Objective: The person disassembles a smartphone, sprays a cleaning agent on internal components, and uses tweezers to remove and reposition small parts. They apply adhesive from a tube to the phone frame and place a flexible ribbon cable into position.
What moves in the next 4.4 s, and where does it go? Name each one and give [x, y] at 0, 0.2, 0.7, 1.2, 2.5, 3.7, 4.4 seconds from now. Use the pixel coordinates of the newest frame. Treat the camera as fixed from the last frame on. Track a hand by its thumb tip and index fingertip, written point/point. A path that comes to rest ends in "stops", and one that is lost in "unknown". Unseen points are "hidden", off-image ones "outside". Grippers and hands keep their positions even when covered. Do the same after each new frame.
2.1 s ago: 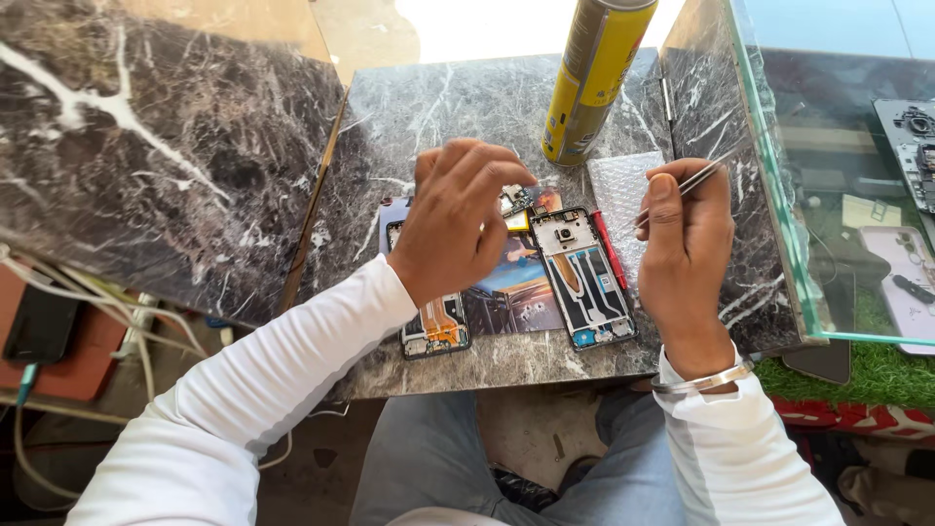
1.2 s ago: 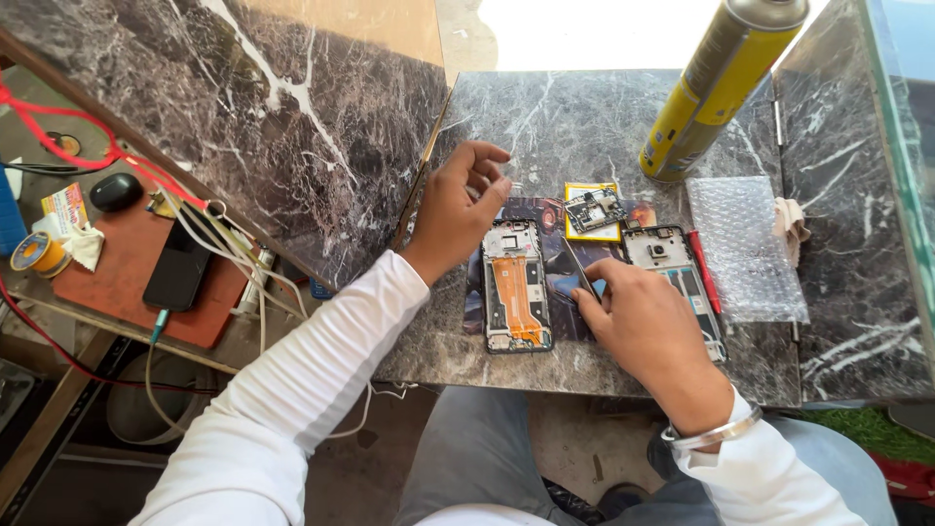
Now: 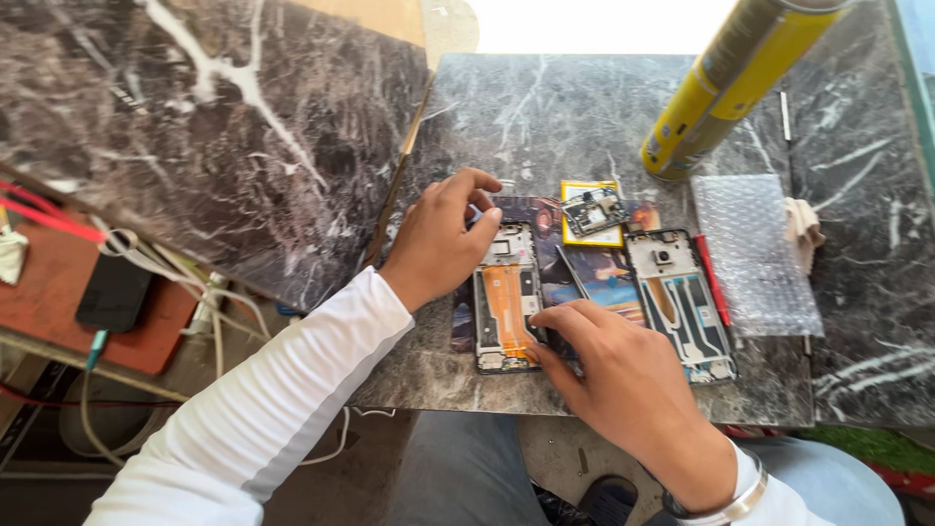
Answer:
phone frame with orange ribbon cable: [505, 298] [505, 298] [505, 298] [510, 289] [530, 226] [523, 258] [488, 208]
metal tweezers: [576, 281] [576, 281] [576, 281] [576, 281] [592, 284] [659, 286] [609, 305]
left hand: [493, 213]/[492, 192] [501, 217]/[496, 193] [503, 219]/[494, 190] [511, 215]/[493, 195] [512, 253]/[535, 173] [528, 289]/[570, 190] [468, 159]/[532, 161]
right hand: [534, 351]/[541, 324] [558, 332]/[568, 303] [652, 283]/[659, 260] [538, 382]/[534, 355] [597, 323]/[598, 286] [627, 284]/[623, 284] [630, 242]/[683, 182]

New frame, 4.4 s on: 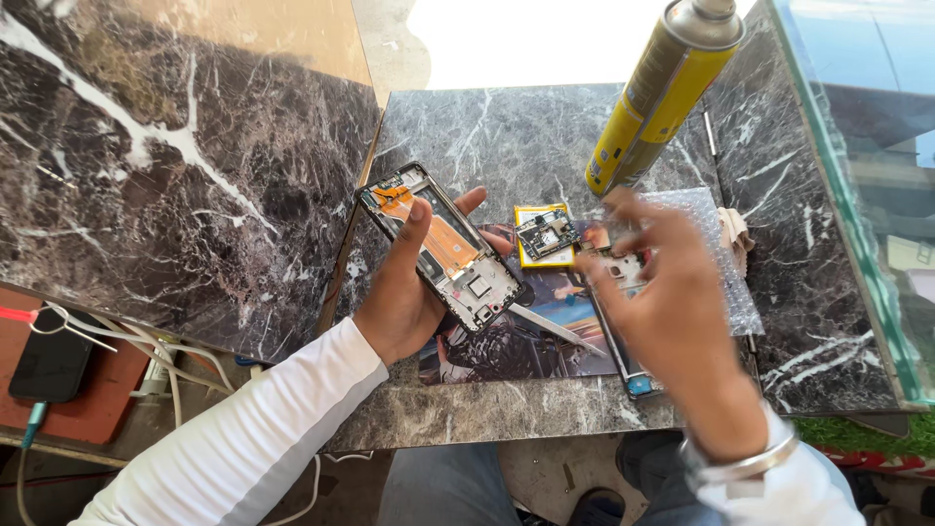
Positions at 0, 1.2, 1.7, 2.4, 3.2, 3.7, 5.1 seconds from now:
phone frame with orange ribbon cable: [440, 245] [444, 255] [445, 260] [446, 264] [449, 265] [450, 267] [452, 256]
yellow spray can: [657, 99] [598, 448] [602, 443] [605, 443] [620, 445] [619, 448] [760, 265]
left hand: [414, 202]/[479, 196] [425, 217]/[500, 200] [434, 222]/[506, 208] [436, 231]/[505, 214] [462, 286]/[501, 207] [464, 292]/[501, 221] [465, 272]/[496, 207]
right hand: [576, 267]/[617, 208] [577, 466]/[597, 394] [563, 470]/[598, 376] [563, 468]/[599, 371] [585, 471]/[626, 369] [580, 476]/[626, 374] [773, 262]/[922, 167]

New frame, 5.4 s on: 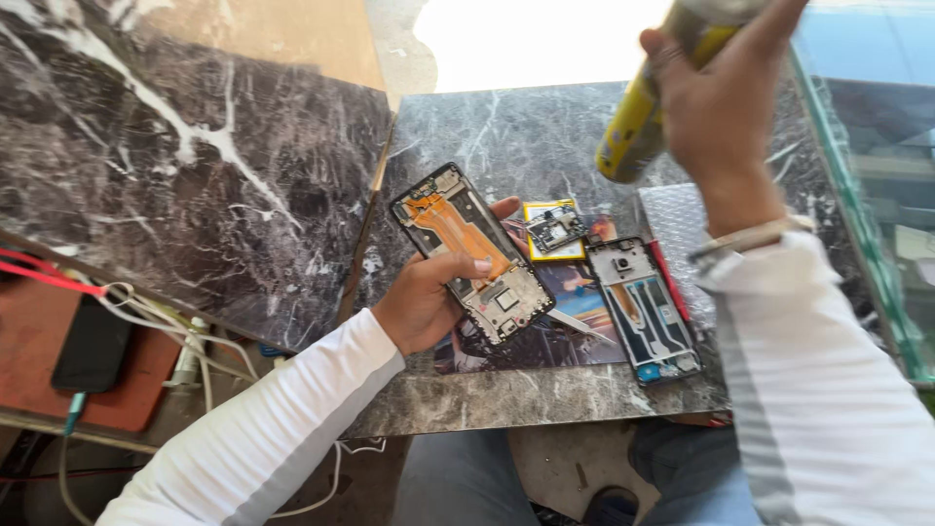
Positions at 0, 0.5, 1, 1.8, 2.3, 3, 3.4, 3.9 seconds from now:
phone frame with orange ribbon cable: [472, 254] [470, 256] [469, 257] [480, 287] stops
metal tweezers: [580, 326] [580, 326] [567, 329] [627, 340] [629, 347] [622, 348] [621, 342] [621, 340]
yellow spray can: [665, 80] [653, 106] stops
left hand: [484, 270]/[514, 208] [481, 273]/[513, 212] [477, 267]/[509, 214] [489, 282]/[512, 244] stops
right hand: [650, 35]/outside [661, 130]/[716, 92] [570, 339]/[562, 304] [560, 319]/[568, 300] [559, 327]/[573, 311] [552, 325]/[564, 312] stops

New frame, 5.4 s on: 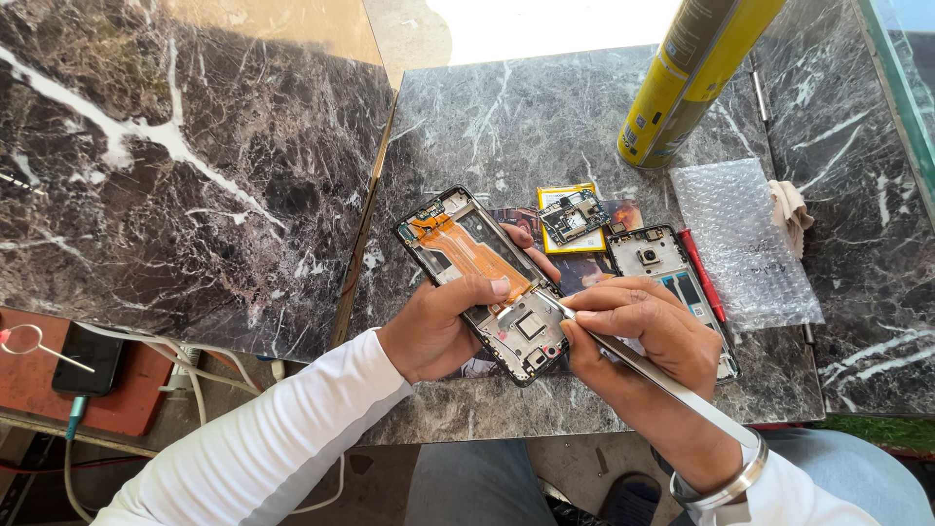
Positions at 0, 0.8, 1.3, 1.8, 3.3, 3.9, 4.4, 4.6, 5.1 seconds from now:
phone frame with orange ribbon cable: [486, 285] [485, 286] [485, 282] [480, 276] [498, 267] [494, 268] [494, 268] [496, 272] [508, 287]
metal tweezers: [647, 368] [643, 369] [637, 375] [625, 376] [723, 323] [724, 343] [717, 349] [722, 346] [708, 300]
left hand: [503, 284]/[525, 235] [504, 289]/[524, 236] [506, 285]/[522, 234] [502, 281]/[519, 231] [514, 287]/[533, 217] [510, 288]/[532, 219] [519, 292]/[537, 233] [520, 298]/[540, 247] [524, 311]/[547, 241]
right hand: [564, 328]/[584, 317] [565, 325]/[587, 316] [568, 321]/[584, 304] [558, 326]/[572, 315] [625, 305]/[629, 274] [616, 321]/[618, 290] [609, 317]/[612, 289] [610, 318]/[609, 293] [621, 322]/[616, 305]

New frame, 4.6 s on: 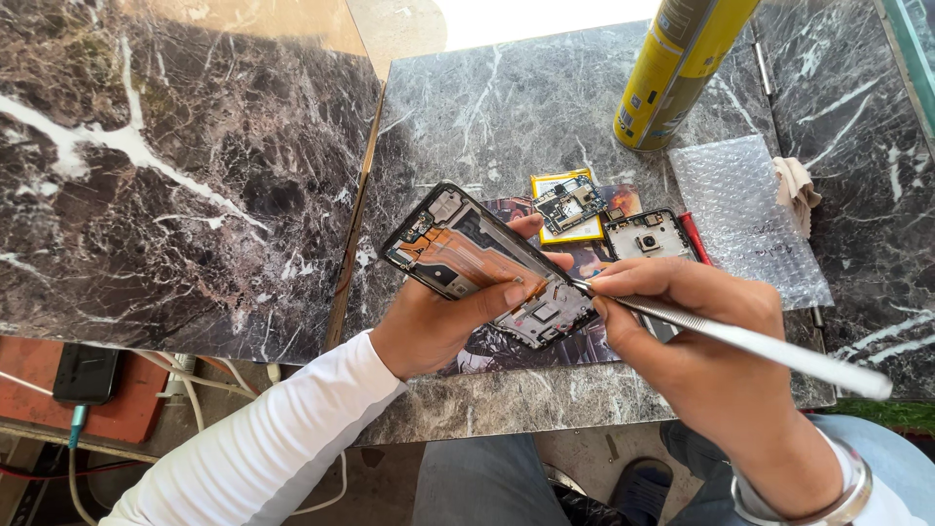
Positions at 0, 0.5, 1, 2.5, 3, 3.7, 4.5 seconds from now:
phone frame with orange ribbon cable: [491, 266] [503, 281] [502, 276] [512, 228] [531, 254] [535, 259] [538, 267]
metal tweezers: [726, 335] [711, 287] [728, 285] [713, 303] [684, 351] [688, 342] [685, 381]
left hand: [515, 291]/[536, 238] [519, 305]/[543, 232] [500, 290]/[525, 241] [466, 245]/[471, 154] [493, 260]/[508, 181] [501, 277]/[514, 184] [500, 268]/[526, 201]
right hand: [609, 308]/[608, 283] [621, 312]/[616, 295] [638, 289]/[644, 268] [655, 246]/[662, 243] [611, 318]/[605, 281] [613, 326]/[608, 305] [589, 337]/[588, 311]

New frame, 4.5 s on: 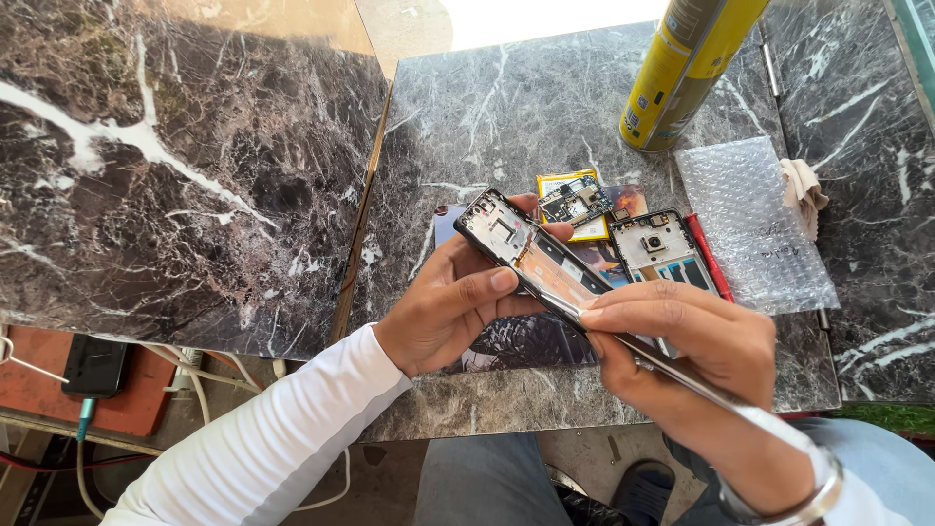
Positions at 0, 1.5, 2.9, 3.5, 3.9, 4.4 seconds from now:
phone frame with orange ribbon cable: [544, 267] [542, 256] [539, 242] [539, 241] [527, 236] [525, 235]
metal tweezers: [691, 383] [697, 364] [667, 350] [672, 342] [663, 347] [606, 359]
left hand: [506, 268]/[532, 202] [504, 264]/[519, 190] [507, 268]/[503, 199] [515, 276]/[501, 199] [519, 279]/[492, 196] [503, 262]/[484, 203]
right hand: [595, 338]/[594, 312] [599, 321]/[605, 300] [596, 307]/[612, 291] [599, 301]/[605, 282] [589, 306]/[598, 287] [551, 312]/[565, 294]

